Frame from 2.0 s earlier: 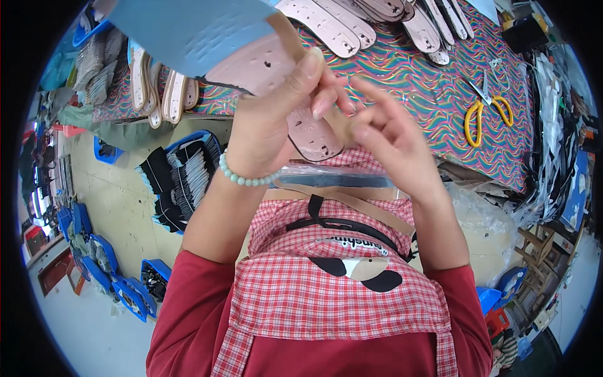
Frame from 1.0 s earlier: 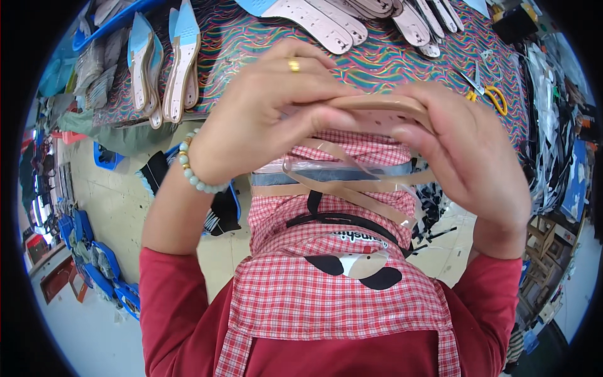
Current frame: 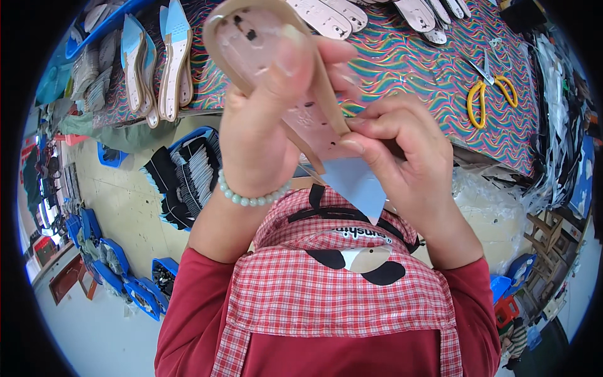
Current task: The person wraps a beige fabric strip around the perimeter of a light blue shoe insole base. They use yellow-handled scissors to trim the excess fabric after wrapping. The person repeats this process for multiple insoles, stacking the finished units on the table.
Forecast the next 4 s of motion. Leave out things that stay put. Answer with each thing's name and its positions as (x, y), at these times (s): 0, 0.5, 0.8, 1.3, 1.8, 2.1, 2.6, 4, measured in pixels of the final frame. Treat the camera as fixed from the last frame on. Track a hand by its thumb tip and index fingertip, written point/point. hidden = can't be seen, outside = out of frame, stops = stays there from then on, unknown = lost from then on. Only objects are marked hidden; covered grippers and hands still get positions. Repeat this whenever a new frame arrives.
yellow-handled scissors: (490, 85) (490, 85) (490, 85) (490, 85) (482, 102) (439, 165) (383, 155) (469, 86)
beige fabric strip: (344, 124) (366, 135) (366, 136) (336, 152) (360, 79) (373, 92) (330, 84) (317, 149)
blue and pink insole: (301, 113) (297, 131) (311, 126) (276, 86) (311, 84) (277, 77) (236, 91) (157, 62)
left hand: (273, 48)/(336, 48) (293, 78)/(318, 86) (330, 93)/(340, 99) (296, 117)/(319, 101) (291, 76)/(322, 71) (281, 69)/(314, 59) (266, 82)/(298, 74) (172, 79)/(157, 60)
right hand: (346, 143)/(368, 127) (379, 130)/(364, 133) (350, 135)/(351, 138) (327, 159)/(322, 140) (480, 119)/(493, 98) (422, 164)/(437, 118) (369, 152)/(387, 102) (293, 60)/(304, 46)

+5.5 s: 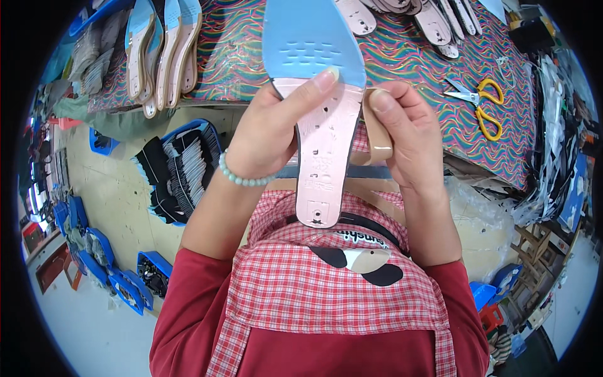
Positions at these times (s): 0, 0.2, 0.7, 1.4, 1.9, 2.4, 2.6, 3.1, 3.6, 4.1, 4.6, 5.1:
beige fabric strip: (377, 137) (371, 134) (359, 140) (358, 100) (377, 78) (363, 104) (357, 111) (412, 100) (439, 108) (352, 107) (355, 119) (362, 128)
blue and pink insole: (325, 99) (317, 102) (324, 118) (322, 82) (337, 73) (249, 71) (230, 77) (358, 106) (354, 104) (321, 104) (331, 118) (325, 114)
left hand: (328, 84)/(338, 74) (320, 89)/(328, 79) (354, 103)/(363, 77) (318, 32)/(344, 38) (353, 98)/(358, 81) (273, 46)/(315, 67) (223, 37)/(254, 48) (330, 102)/(328, 74) (367, 119)/(364, 111) (325, 47)/(352, 51) (335, 75)/(362, 84) (354, 99)/(357, 102)
right hand: (372, 98)/(371, 90) (367, 97)/(368, 88) (370, 103)/(367, 92) (349, 131)/(358, 135) (370, 83)/(370, 83) (369, 117)/(374, 73) (346, 142)/(361, 95) (406, 109)/(400, 84) (449, 109)/(448, 75) (360, 127)/(375, 114) (374, 126)/(370, 121) (355, 134)/(360, 143)

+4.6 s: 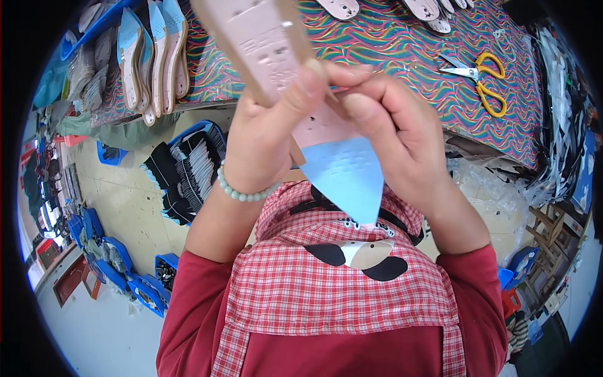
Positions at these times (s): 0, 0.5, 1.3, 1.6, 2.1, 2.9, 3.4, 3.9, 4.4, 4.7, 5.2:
yellow-handled scissors: (478, 76) (478, 76) (479, 78) (427, 149) (385, 131) (466, 69) stops
beige fabric strip: (334, 102) (348, 111) (276, 117) (329, 52) (315, 46) (346, 45) (346, 45) (346, 45) (365, 91) (352, 83) (363, 95)
blue and pink insole: (306, 104) (308, 102) (116, 90) (269, 60) (260, 59) (329, 63) (267, 101) (316, 164) (158, 42) stops
blue and pink insole: (339, 7) (339, 7) (339, 7) (339, 7) (339, 7) (339, 7) (339, 7) (339, 7) (339, 7) outside (237, 64)
left hand: (305, 60)/(340, 66) (331, 82)/(340, 86) (101, 87)/(125, 54) (272, 46)/(304, 38) (263, 44)/(301, 32) (343, 70)/(355, 65) (190, 35)/(255, 7) (240, 135)/(261, 95) (303, 9)/(283, 6) outside (244, 93)/(227, 73)
right hand: (357, 107)/(354, 103) (344, 118)/(353, 127) (496, 95)/(492, 63) (400, 156)/(411, 101) (362, 162)/(377, 80) (366, 91)/(356, 94) (352, 123)/(364, 128) (378, 103)/(370, 115) (368, 8)/(363, 1) outside outside

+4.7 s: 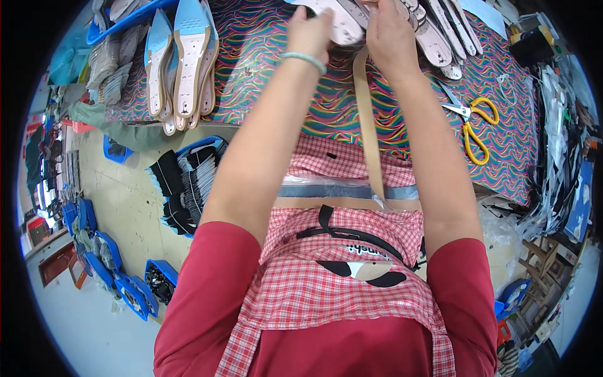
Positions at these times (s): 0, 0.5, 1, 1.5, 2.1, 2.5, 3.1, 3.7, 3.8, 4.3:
beige fabric strip: (367, 127) (376, 139) (375, 160) (373, 187) (347, 148) (362, 128) (346, 152) (340, 130) (330, 124) (377, 106)
blue and pink insole: (330, 14) (269, 97) (337, 134) (341, 149) (284, 149) (320, 98) (264, 86) (243, 109) (221, 116) (270, 107)
pink insole with printed lettering: hidden (310, 21) hidden hidden hidden hidden hidden hidden (308, 48) (308, 48)
left hand: (326, 10)/(315, 5) (266, 121)/(252, 100) (344, 121)/(348, 107) (355, 138)/(355, 106) (259, 98)/(302, 58) (364, 110)/(364, 93) (312, 76)/(349, 94) (282, 79)/(313, 105) (249, 77)/(289, 96) (256, 64)/(314, 62)
right hand: (374, 9)/outside (363, 18)/(351, 8) (380, 133)/(378, 124) (375, 135)/(379, 123) (361, 172)/(350, 164) (358, 145)/(373, 143) (368, 110)/(372, 76) (349, 129)/(341, 89) (346, 131)/(343, 94) (369, 135)/(367, 106)

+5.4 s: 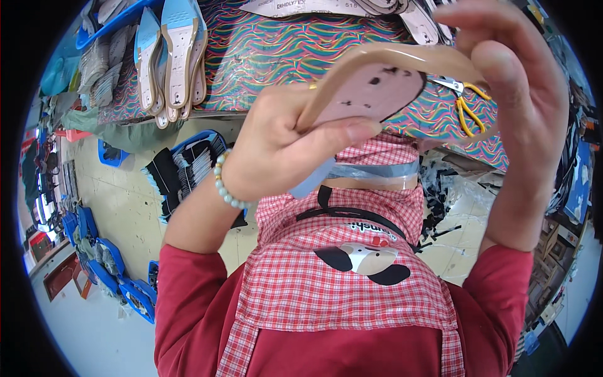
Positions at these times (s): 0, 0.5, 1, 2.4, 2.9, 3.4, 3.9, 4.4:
yellow-handled scissors: (462, 92) (462, 92) (462, 92) (462, 96) (402, 158) (460, 115) (482, 112) (482, 112)
beige fabric strip: (457, 64) (345, 85) (360, 127) (369, 64) (380, 48) stops
blue and pink insole: (349, 108) (311, 101) (324, 112) (260, 75) (313, 80) (321, 86) (353, 94) (386, 136)
left hand: (363, 130)/(365, 119) (325, 75)/(338, 45) (324, 71)/(355, 70) (266, 60)/(286, 47) (309, 61)/(345, 58) (339, 79)/(355, 75) (365, 110)/(370, 86) (317, 30)/(378, 51)
right hand: (466, 53)/(442, 19) (340, 111)/(354, 97) (356, 138)/(375, 133) (470, 115)/(476, 91) (378, 183)/(397, 117) (453, 130)/(469, 108) (390, 122)/(384, 129) (372, 170)/(358, 198)

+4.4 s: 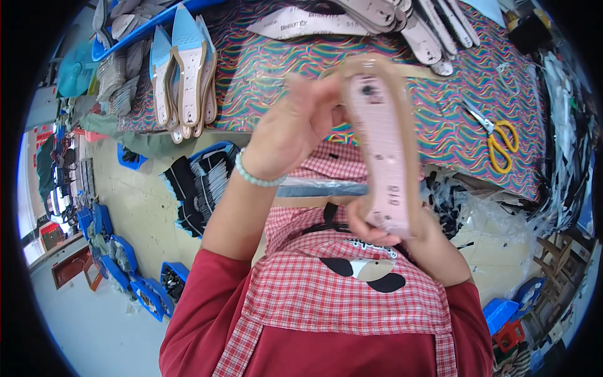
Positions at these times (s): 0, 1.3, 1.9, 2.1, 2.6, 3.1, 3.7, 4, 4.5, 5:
beige fabric strip: (417, 72) (416, 79) (516, 122) (535, 135) stops
blue and pink insole: (384, 160) (202, 63) hidden hidden hidden hidden hidden hidden hidden hidden
stack of beige-edged insoles: (196, 75) (198, 75) (262, 82) (275, 94) (291, 69) (285, 72) (267, 95) (268, 86) (260, 86) (262, 86)
left hand: (300, 65)/(369, 78) (208, 88)/(181, 72) (275, 115)/(234, 70) (266, 96)/(252, 79) (287, 123)/(263, 67) (282, 115)/(278, 87) (265, 91)/(233, 71) (263, 89)/(246, 69) (255, 82)/(236, 66) (256, 82)/(241, 68)
right hand: (369, 194)/(355, 221) (374, 83)/(370, 72) (479, 87)/(480, 77) (305, 117)/(305, 110) (314, 124)/(334, 77) (282, 119)/(280, 87) (281, 96)/(283, 95) (273, 74)/(274, 75) (266, 87)/(265, 73) (268, 89)/(269, 73)

